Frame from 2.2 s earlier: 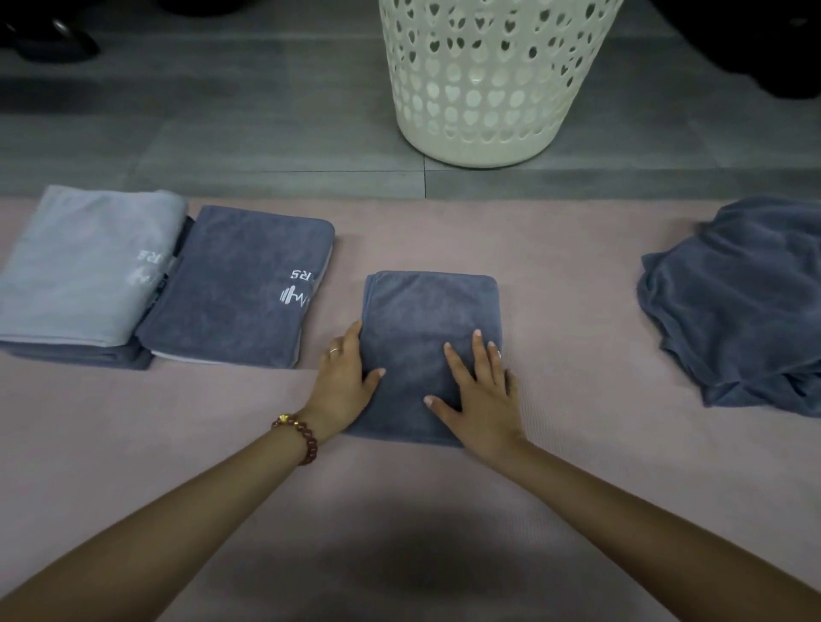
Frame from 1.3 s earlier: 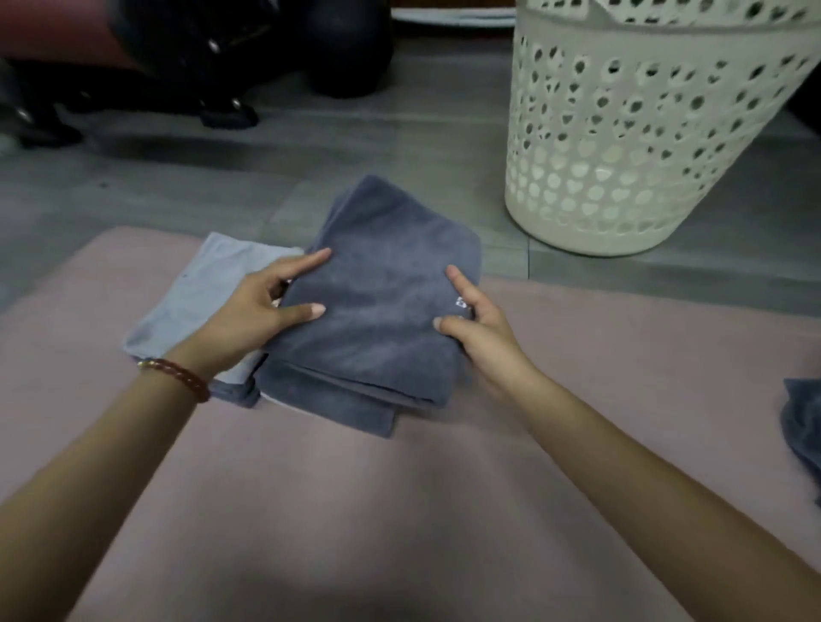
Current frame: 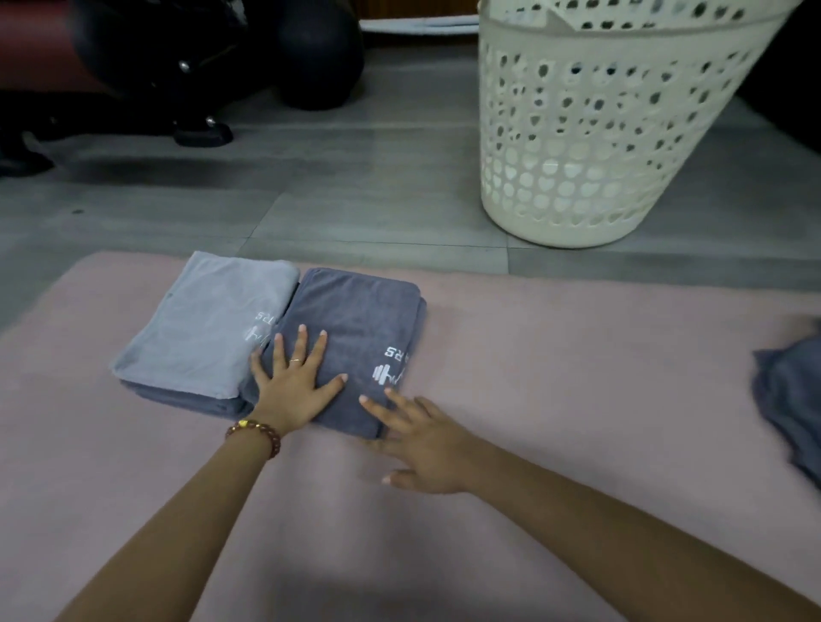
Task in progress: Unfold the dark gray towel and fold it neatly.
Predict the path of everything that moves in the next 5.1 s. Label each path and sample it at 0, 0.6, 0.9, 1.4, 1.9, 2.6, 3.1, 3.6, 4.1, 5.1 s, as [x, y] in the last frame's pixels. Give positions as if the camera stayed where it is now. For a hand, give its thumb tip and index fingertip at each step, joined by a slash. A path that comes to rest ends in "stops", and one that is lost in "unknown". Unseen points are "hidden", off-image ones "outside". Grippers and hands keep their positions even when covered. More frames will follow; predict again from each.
dark gray towel with white logo: outside outside outside outside outside [636, 489] [673, 502] [681, 510] [717, 512] [732, 472]
left hand: [346, 374]/[322, 326] [742, 488]/[754, 434] [814, 501]/[801, 452] [818, 485]/[771, 414] outside [673, 352]/[624, 367] [713, 515]/[689, 445] [673, 514]/[687, 512] [788, 497]/[749, 412] [596, 357]/[632, 349]
right hand: [382, 470]/[356, 428] outside outside outside outside [761, 574]/[733, 564] [788, 565]/[765, 516] [757, 457]/[763, 444] outside outside

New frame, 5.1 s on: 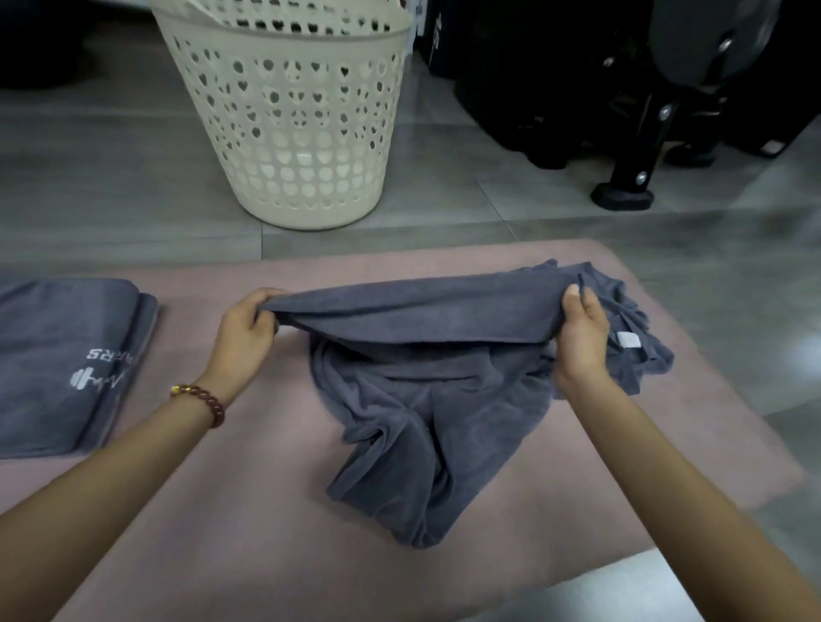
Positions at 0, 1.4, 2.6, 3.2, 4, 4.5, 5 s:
dark gray towel with white logo: [430, 378] [415, 365] [386, 367] [378, 383] [334, 397] [372, 383] [366, 359]
left hand: [266, 310]/[293, 298] [221, 252]/[220, 288] [402, 459]/[384, 473] [359, 386]/[369, 388] [268, 455]/[277, 415] [266, 402]/[291, 367] [339, 395]/[322, 352]
right hand: [572, 284]/[558, 275] [552, 272]/[543, 298] [418, 468]/[428, 484] [428, 384]/[429, 400] [333, 523]/[321, 498] [467, 385]/[457, 361] [435, 391]/[469, 386]

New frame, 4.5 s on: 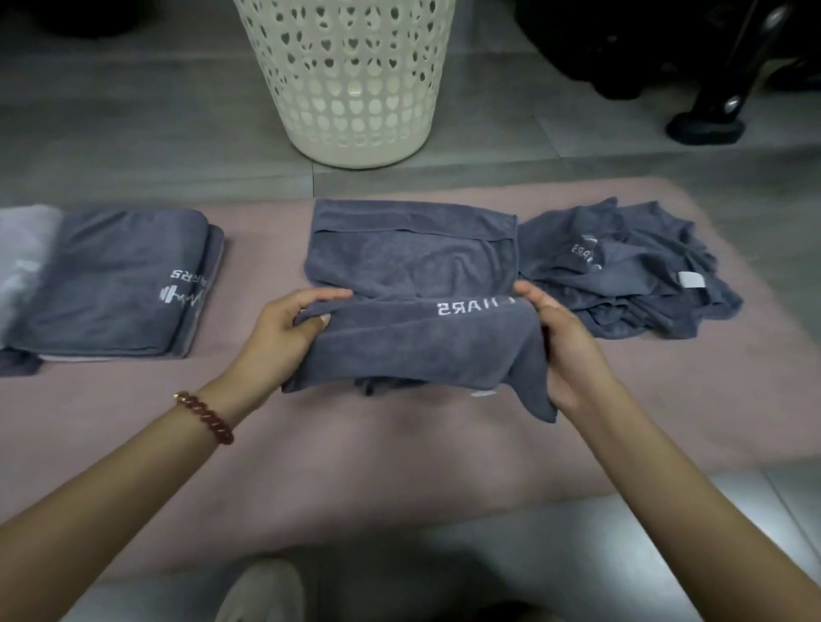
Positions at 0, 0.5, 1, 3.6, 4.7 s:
dark gray towel with white logo: [421, 301] [415, 288] [418, 289] [419, 402] [412, 400]
left hand: [325, 314]/[347, 283] [389, 317]/[373, 281] [398, 288]/[396, 287] [295, 375]/[281, 384] [333, 314]/[351, 298]
right hand: [513, 308]/[505, 283] [480, 319]/[514, 320] [485, 332]/[476, 323] [510, 388]/[540, 402] [419, 395]/[437, 344]

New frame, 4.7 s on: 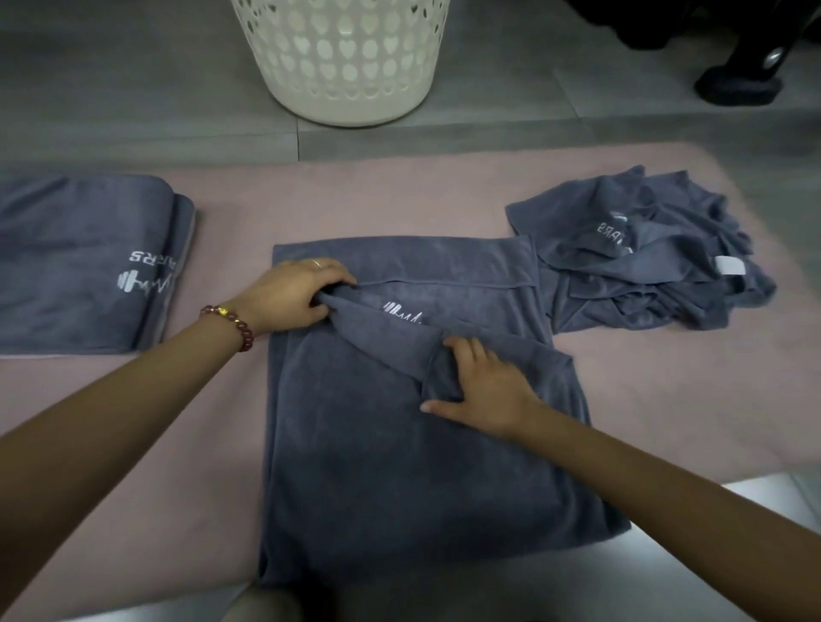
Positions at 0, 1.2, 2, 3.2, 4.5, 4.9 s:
dark gray towel with white logo: [417, 404] [418, 377] [421, 362] [437, 29] [452, 33] outside
left hand: [325, 306]/[346, 285] [311, 255]/[306, 250] [302, 255]/[289, 248] outside outside outside
right hand: [425, 400]/[444, 340] [529, 247]/[508, 242] [527, 264]/[536, 249] outside outside outside

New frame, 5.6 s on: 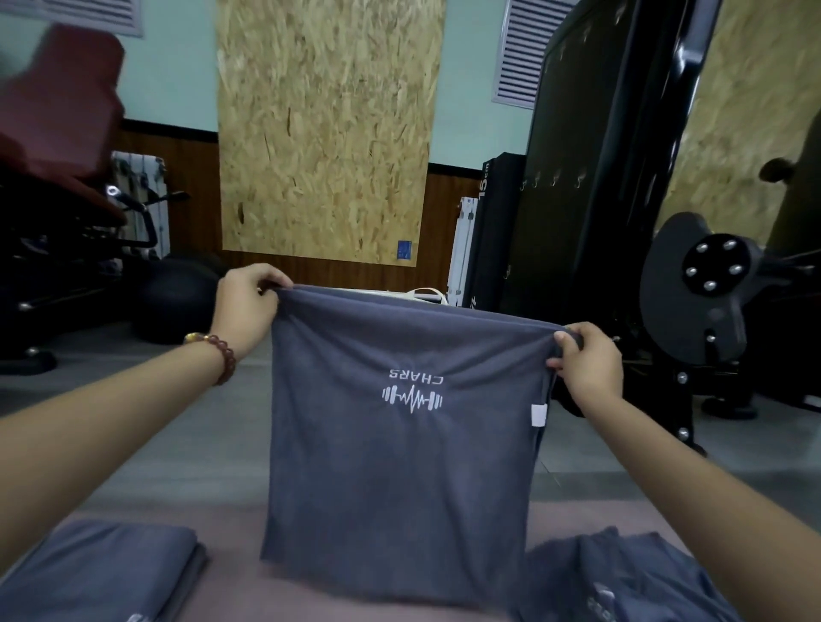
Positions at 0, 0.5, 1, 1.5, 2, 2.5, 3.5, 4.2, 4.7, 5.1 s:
dark gray towel with white logo: [404, 442] [391, 570] outside outside outside outside outside outside outside outside
left hand: [266, 287]/[289, 279] [204, 576]/[230, 575] outside outside outside outside/[343, 612] [352, 607]/[353, 559] [315, 581]/[335, 560] [278, 527]/[275, 515] [282, 537]/[282, 530]
right hand: [565, 329]/[560, 332] [561, 589]/[576, 596] outside outside [499, 597]/[502, 581] [486, 561]/[481, 544] [441, 612]/[434, 568] [402, 577]/[412, 540] [403, 579]/[411, 546] [402, 578]/[410, 547]

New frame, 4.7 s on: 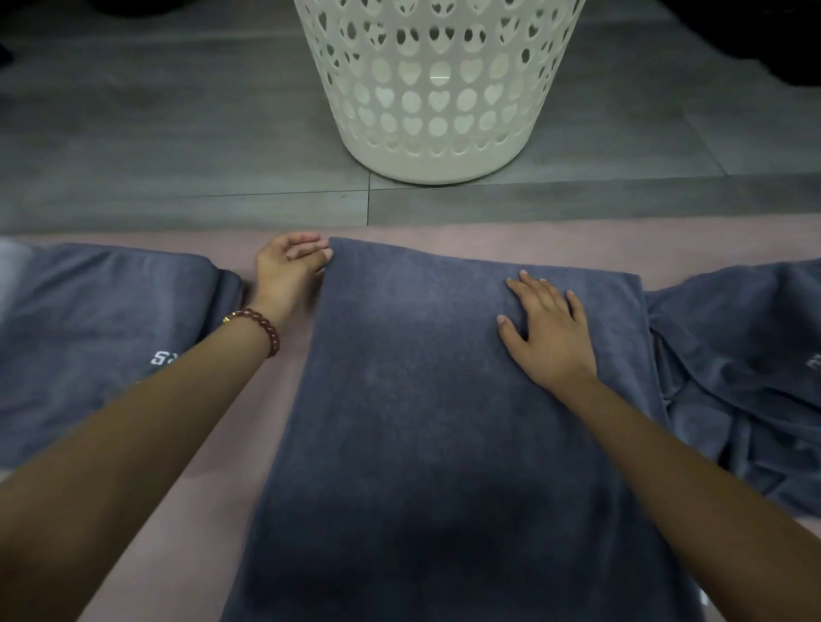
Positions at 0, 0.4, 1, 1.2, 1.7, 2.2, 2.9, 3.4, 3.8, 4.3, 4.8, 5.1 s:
dark gray towel with white logo: [468, 430] [469, 426] [465, 420] [467, 423] [464, 434] [455, 461] [462, 473] [456, 477] [457, 482] [465, 462] [474, 458] [469, 466]
left hand: [326, 254]/[318, 241] [335, 266]/[333, 258] [338, 257]/[331, 250] [332, 267]/[328, 256] [411, 301]/[402, 254] [423, 435]/[408, 379] [426, 453]/[404, 388] [423, 451]/[404, 393] [419, 453]/[405, 393] [397, 525]/[382, 454] [307, 618]/[243, 557] outside/[234, 595]
right hand: [502, 317]/[512, 278] [502, 317]/[511, 278] [502, 314]/[512, 277] [503, 315]/[512, 276] [617, 315]/[634, 278] [652, 474]/[671, 453] [652, 519]/[665, 474] [638, 516]/[656, 512] [693, 519]/[657, 458] [666, 546]/[703, 506] outside outside

